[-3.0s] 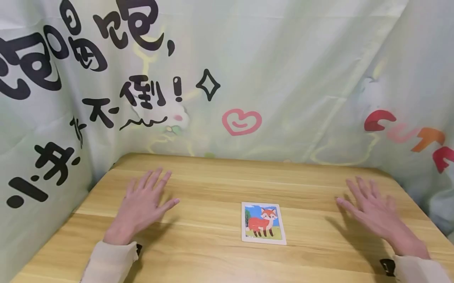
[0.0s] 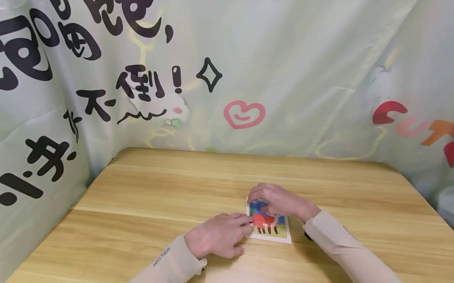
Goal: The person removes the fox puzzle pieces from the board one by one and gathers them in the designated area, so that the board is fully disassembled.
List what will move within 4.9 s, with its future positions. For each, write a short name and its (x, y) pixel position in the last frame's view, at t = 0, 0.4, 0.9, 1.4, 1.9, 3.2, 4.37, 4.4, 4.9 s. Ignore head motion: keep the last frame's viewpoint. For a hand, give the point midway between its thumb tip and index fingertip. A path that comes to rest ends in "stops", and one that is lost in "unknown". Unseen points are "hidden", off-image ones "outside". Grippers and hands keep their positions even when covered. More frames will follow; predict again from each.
sky and treetop corner puzzle piece: (255, 208) (254, 207) (255, 207) (256, 205) (260, 203) (299, 196) (306, 199) stops
left hand: (249, 248) (253, 247) (258, 246) stops
right hand: (258, 209) (258, 210) (259, 210) (259, 209) (271, 208) (301, 193) (299, 190) (298, 190) (283, 193)

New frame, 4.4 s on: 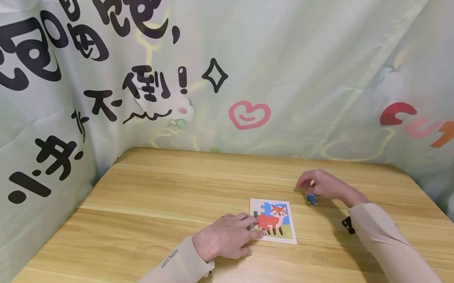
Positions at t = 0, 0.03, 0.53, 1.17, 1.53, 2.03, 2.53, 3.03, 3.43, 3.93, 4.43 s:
left hand: (264, 247) (264, 247) (264, 247) (264, 247) (263, 247) (264, 248) (264, 247) (264, 247) (263, 246) (264, 247) (273, 239)
right hand: (304, 191) (304, 191) (288, 194) (273, 202) (269, 206) (273, 208) stops

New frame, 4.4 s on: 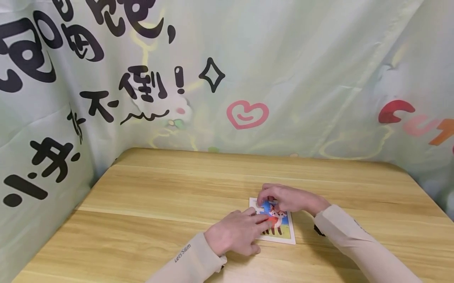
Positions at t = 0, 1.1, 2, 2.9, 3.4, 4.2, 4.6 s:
blue sky and fox ear puzzle piece: (268, 206) (282, 192) (313, 194) (331, 200) (331, 201) (331, 201) hidden
right hand: (273, 209) (286, 190) (317, 190) (335, 198) (327, 193) (293, 192) (283, 200)

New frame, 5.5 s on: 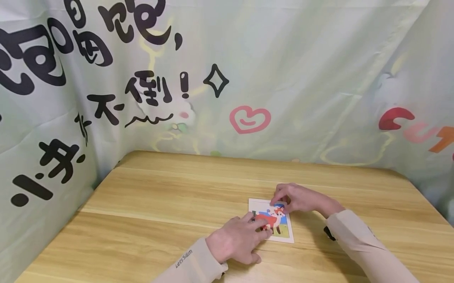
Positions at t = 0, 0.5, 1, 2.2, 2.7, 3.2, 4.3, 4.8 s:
fox face corner puzzle piece: (279, 210) (280, 209) (280, 208) (284, 204) (290, 201) (305, 202) (338, 201) (351, 204)
right hand: (281, 212) (281, 212) (281, 211) (286, 201) (293, 198) (308, 199) (340, 198) (353, 200)

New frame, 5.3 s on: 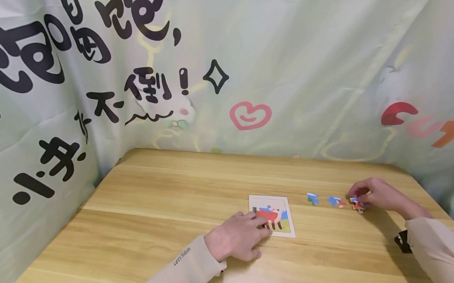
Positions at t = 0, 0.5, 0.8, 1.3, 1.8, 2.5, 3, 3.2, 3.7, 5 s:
left hand: (271, 248) (269, 252) (269, 252) (267, 253) (267, 253) (268, 253) (267, 255) (265, 258) (268, 267) (271, 260)
right hand: (359, 201) (348, 192) (322, 190) (293, 193) (278, 198) (267, 207) (268, 211) stops

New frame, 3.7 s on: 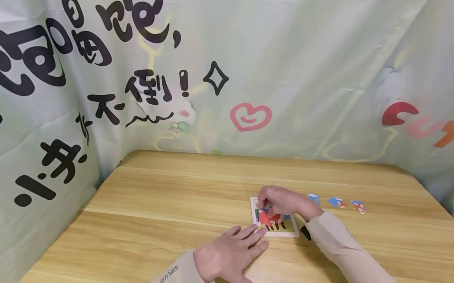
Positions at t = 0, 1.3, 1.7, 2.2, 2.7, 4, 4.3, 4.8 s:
tree and fox rump puzzle piece: (261, 215) (262, 214) (265, 211) (274, 202) (299, 195) (317, 218) stops
right hand: (269, 215) (270, 213) (272, 213) (282, 202) (305, 194) (321, 211) (305, 206) (281, 210)

